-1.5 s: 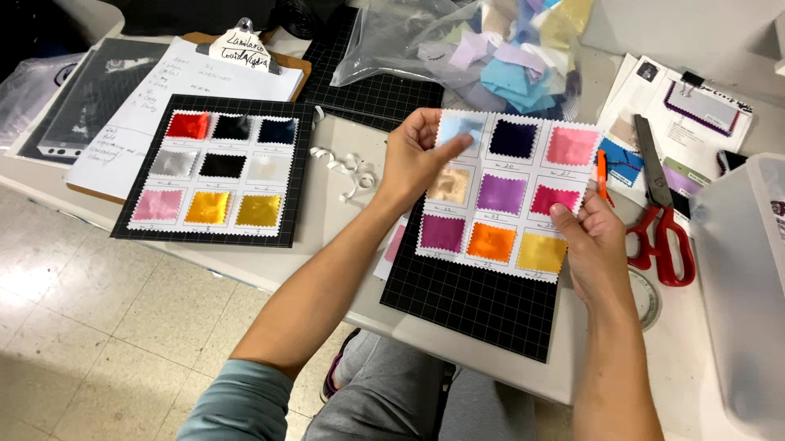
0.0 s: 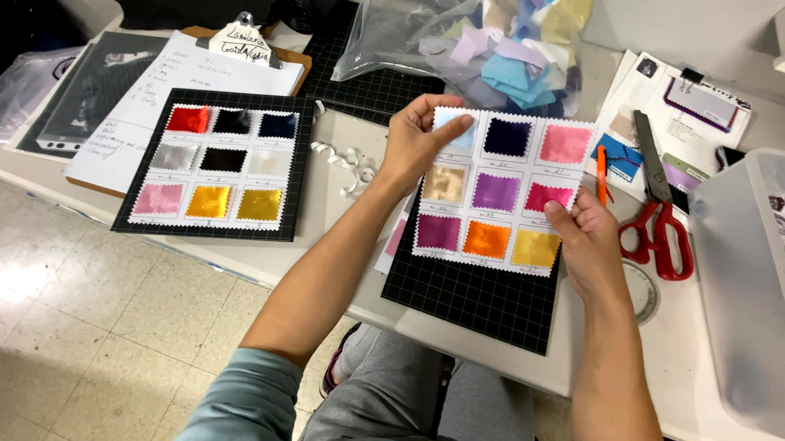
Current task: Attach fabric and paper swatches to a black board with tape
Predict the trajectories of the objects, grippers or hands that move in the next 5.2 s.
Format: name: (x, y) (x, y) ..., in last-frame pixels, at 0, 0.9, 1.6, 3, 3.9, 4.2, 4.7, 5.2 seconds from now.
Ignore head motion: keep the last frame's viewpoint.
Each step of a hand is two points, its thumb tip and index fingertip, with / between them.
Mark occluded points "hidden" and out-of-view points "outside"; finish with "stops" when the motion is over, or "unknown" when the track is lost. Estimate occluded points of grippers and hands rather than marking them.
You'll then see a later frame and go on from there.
white swatch card with nine colorful fabric squares: (500, 192) (566, 194) (493, 254) stops
roll of double-sided tape: (635, 292) (635, 292) (635, 292) (534, 233) (490, 317) (445, 354) (434, 351) (437, 353)
left hand: (470, 121)/(456, 99) (520, 222)/(548, 186) (470, 284)/(482, 255) (503, 244)/(505, 229) (455, 173)/(458, 170) (446, 180)/(452, 179) (439, 179)/(444, 181) (441, 182)/(440, 168)
right hand: (543, 201)/(546, 175) (637, 194)/(602, 178) (534, 248)/(584, 220) (576, 284)/(584, 262) (504, 289)/(496, 275) (438, 314)/(439, 318) (436, 309)/(441, 331) (437, 313)/(441, 330)

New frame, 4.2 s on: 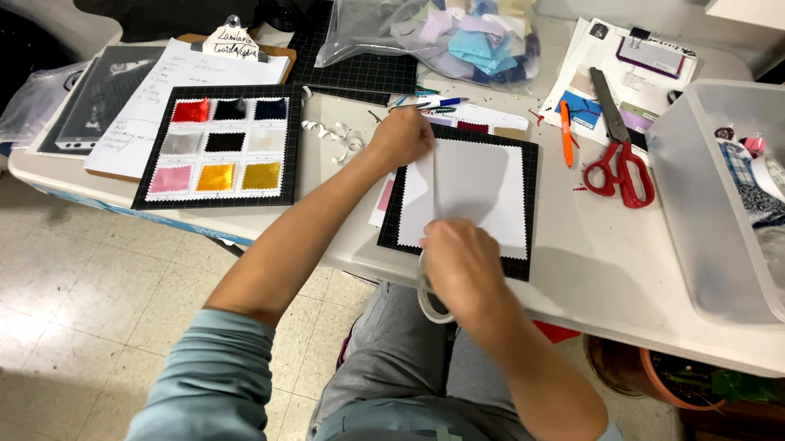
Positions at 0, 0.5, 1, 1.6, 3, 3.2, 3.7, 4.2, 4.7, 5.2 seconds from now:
roll of double-sided tape: (438, 290) (428, 291) (430, 291) (439, 289) (527, 216) (551, 248) hidden hidden hidden (531, 309)
left hand: (424, 143)/(430, 141) (418, 143)/(423, 144) (420, 145)/(417, 132) (423, 227)/(424, 186) (500, 187)/(498, 194) (497, 164)/(497, 166) (501, 157)/(497, 152) (504, 157)/(502, 148) (508, 160)/(507, 147) (515, 176)/(513, 171)
right hand: (425, 246)/(428, 254) (425, 248)/(431, 267) (426, 249)/(430, 265) (418, 249)/(424, 253) (523, 199)/(529, 185) (539, 218)/(548, 210) (520, 261)/(509, 271) (522, 267)/(517, 286) stops

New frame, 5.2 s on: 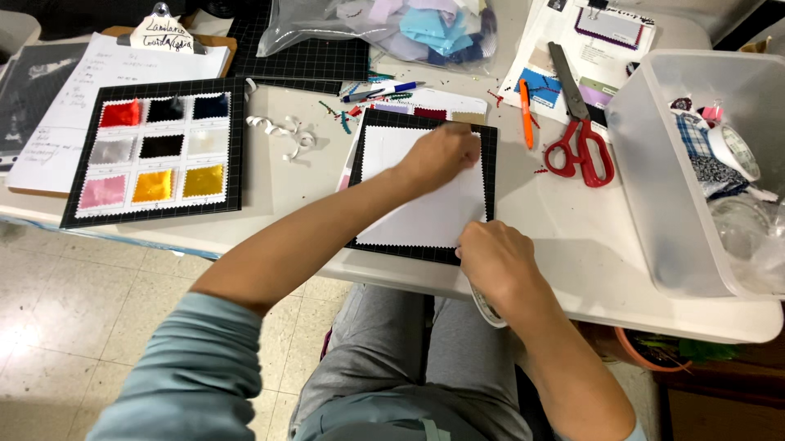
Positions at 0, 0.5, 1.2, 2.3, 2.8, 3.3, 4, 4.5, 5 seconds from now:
roll of double-sided tape: (491, 300) (501, 279) (579, 241) (570, 237) stops
left hand: (472, 163)/(470, 157) (464, 231)/(460, 192) (465, 236)/(459, 186) (399, 247)/(398, 235) (356, 239)/(358, 231) stops
right hand: (477, 255)/(476, 271) (489, 249)/(476, 248) (583, 213)/(581, 206) (388, 159)/(373, 149) (379, 225)/(377, 226) (371, 231)/(379, 236) (371, 238)/(373, 239) (374, 238)/(377, 238) (375, 231)/(379, 238)

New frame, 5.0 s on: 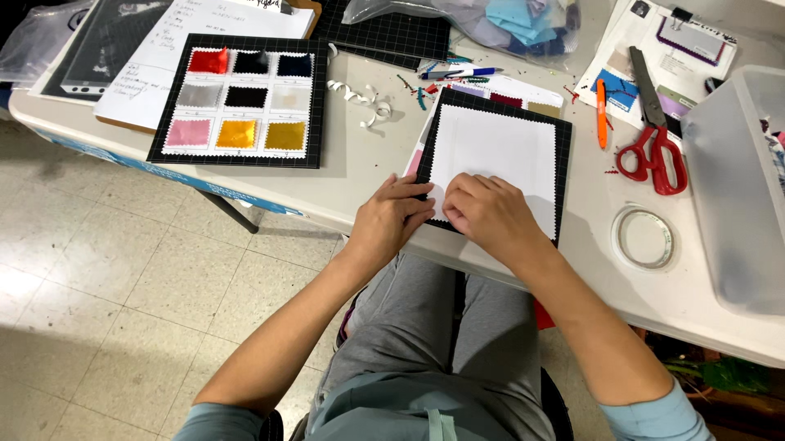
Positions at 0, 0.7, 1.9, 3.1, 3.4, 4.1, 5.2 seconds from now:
right hand: (452, 205)/(456, 212) (450, 203)/(457, 212) (449, 205)/(454, 212) (451, 205)/(453, 201) (446, 209)/(455, 207) (446, 209)/(454, 208) outside

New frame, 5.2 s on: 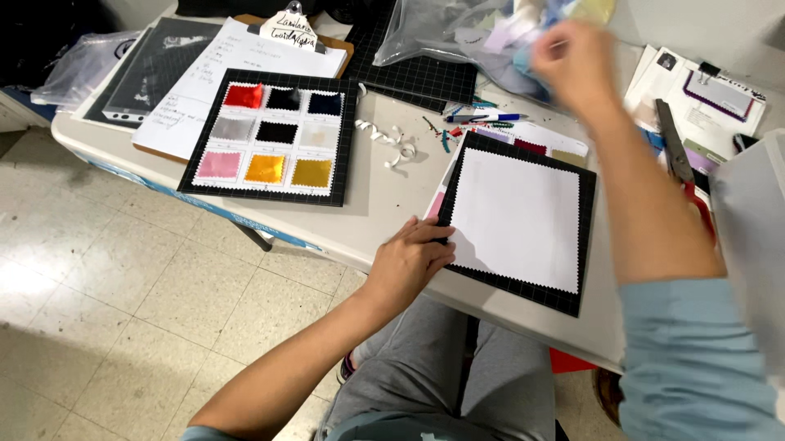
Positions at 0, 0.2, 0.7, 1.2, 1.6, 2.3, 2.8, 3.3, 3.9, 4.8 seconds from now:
curly white tape backing strip: (521, 31) (415, 91) (408, 132) stops
left hand: (452, 256)/(450, 254) (452, 255)/(450, 254) (459, 254)/(459, 251) (542, 300)/(552, 292) (535, 298)/(555, 294) stops
right hand: (540, 56)/(533, 55) (439, 96)/(434, 97) (548, 169)/(546, 164) (575, 285)/(575, 287) (563, 279)/(568, 290) (574, 279)/(573, 286) (568, 281)/(570, 289) (567, 284)/(569, 292) (562, 284)/(569, 286) (561, 282)/(566, 282)

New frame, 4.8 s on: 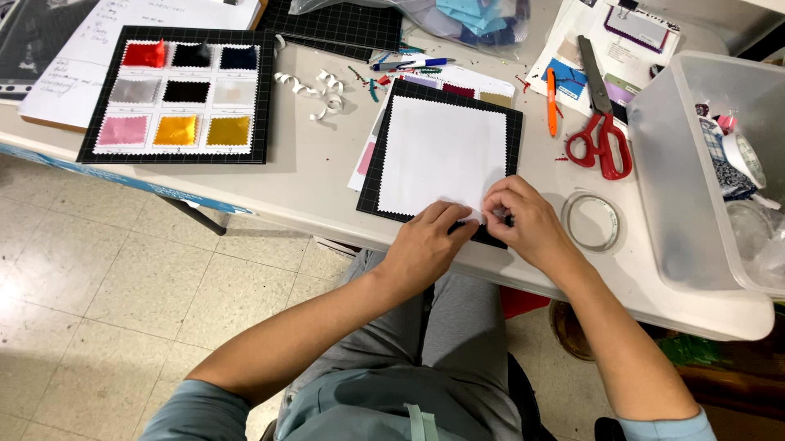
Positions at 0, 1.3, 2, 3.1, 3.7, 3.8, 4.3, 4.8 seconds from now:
white swatch card with nine colorful fabric squares: (443, 157) (443, 157) (443, 157) (443, 157) (457, 149) (453, 150) (438, 141) (458, 96)
curly white tape backing strip: (486, 218) (318, 25) (287, 59) stops
left hand: (461, 229)/(472, 226) (453, 227)/(463, 218) (466, 231)/(466, 196) (478, 234)/(456, 177) (470, 220)/(453, 173) (473, 205)/(458, 168) (453, 171)/(461, 158) (390, 114)/(395, 97)
right hand: (485, 214)/(488, 214) (327, 7)/(308, 15) (474, 65)/(474, 70) (507, 150)/(499, 165) (547, 108)/(504, 141) (559, 100)/(506, 129) (561, 110)/(528, 112) (512, 130)/(524, 120)

